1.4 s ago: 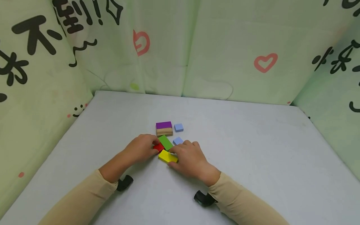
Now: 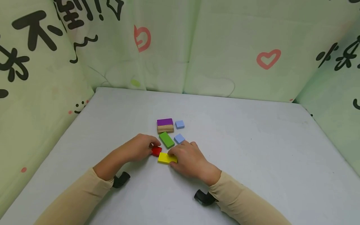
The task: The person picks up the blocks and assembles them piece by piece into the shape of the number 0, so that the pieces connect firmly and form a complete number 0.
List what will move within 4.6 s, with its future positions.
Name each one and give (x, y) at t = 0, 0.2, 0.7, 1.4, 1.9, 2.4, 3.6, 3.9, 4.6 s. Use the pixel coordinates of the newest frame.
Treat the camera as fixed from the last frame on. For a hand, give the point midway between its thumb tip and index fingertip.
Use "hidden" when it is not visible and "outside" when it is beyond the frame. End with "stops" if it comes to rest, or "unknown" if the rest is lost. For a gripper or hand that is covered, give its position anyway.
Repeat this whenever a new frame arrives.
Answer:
red block: (157, 151) (157, 151) (156, 152) (150, 155) (146, 156) stops
yellow rectangular block: (168, 159) (168, 159) (167, 160) (162, 167) (157, 170) (153, 170) (152, 167) stops
left hand: (162, 148) (164, 149) (164, 152) (159, 155) (154, 156) (152, 156) (152, 156) (153, 154) (151, 159)
right hand: (174, 158) (174, 159) (174, 160) (169, 165) (165, 169) (160, 168) stops

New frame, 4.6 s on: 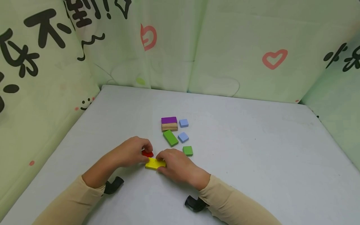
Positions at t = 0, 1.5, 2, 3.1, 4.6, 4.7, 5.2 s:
right hand: (163, 163) (186, 146) (191, 147) (190, 147) (192, 147) (191, 147) (187, 148)

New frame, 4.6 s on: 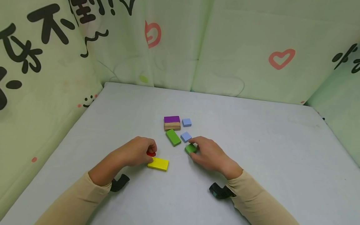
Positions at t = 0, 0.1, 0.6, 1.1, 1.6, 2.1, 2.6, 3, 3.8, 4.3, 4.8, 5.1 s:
small green square block: (191, 149) (190, 150) (186, 150) (182, 153) (179, 154) (177, 155) (175, 157) stops
right hand: (195, 147) (194, 147) (190, 148) (186, 150) (183, 152) (180, 153) (179, 154) (177, 156) stops

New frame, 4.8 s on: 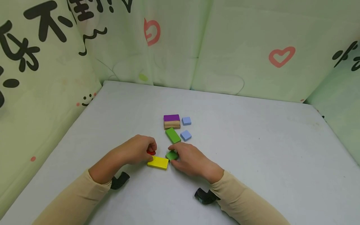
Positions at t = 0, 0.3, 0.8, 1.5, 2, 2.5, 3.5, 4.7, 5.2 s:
right hand: (176, 154) (175, 155) (177, 155) (182, 149) (188, 141) (190, 136) (185, 136) (178, 136) (181, 136)

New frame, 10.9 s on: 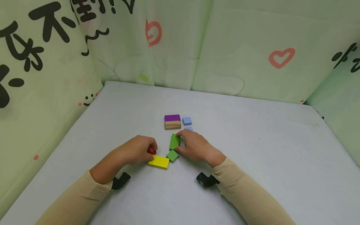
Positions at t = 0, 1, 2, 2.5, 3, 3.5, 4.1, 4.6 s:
light blue square block: (188, 129) (188, 129) (190, 131) (189, 130) (187, 126) (183, 124) (177, 122) (172, 121)
light blue square block: (187, 121) (187, 121) (187, 121) (187, 121) (185, 119) (183, 116) (175, 114) (170, 112)
purple rectangular block: (172, 117) (172, 117) (172, 117) (172, 117) (172, 117) (171, 118) (164, 117) (159, 116)
natural wood block: (173, 125) (173, 125) (173, 125) (173, 125) (173, 125) (171, 126) (164, 125) (159, 125)
right hand: (181, 141) (181, 140) (194, 128) (195, 127) (193, 124) (189, 122) (182, 121) (177, 119)

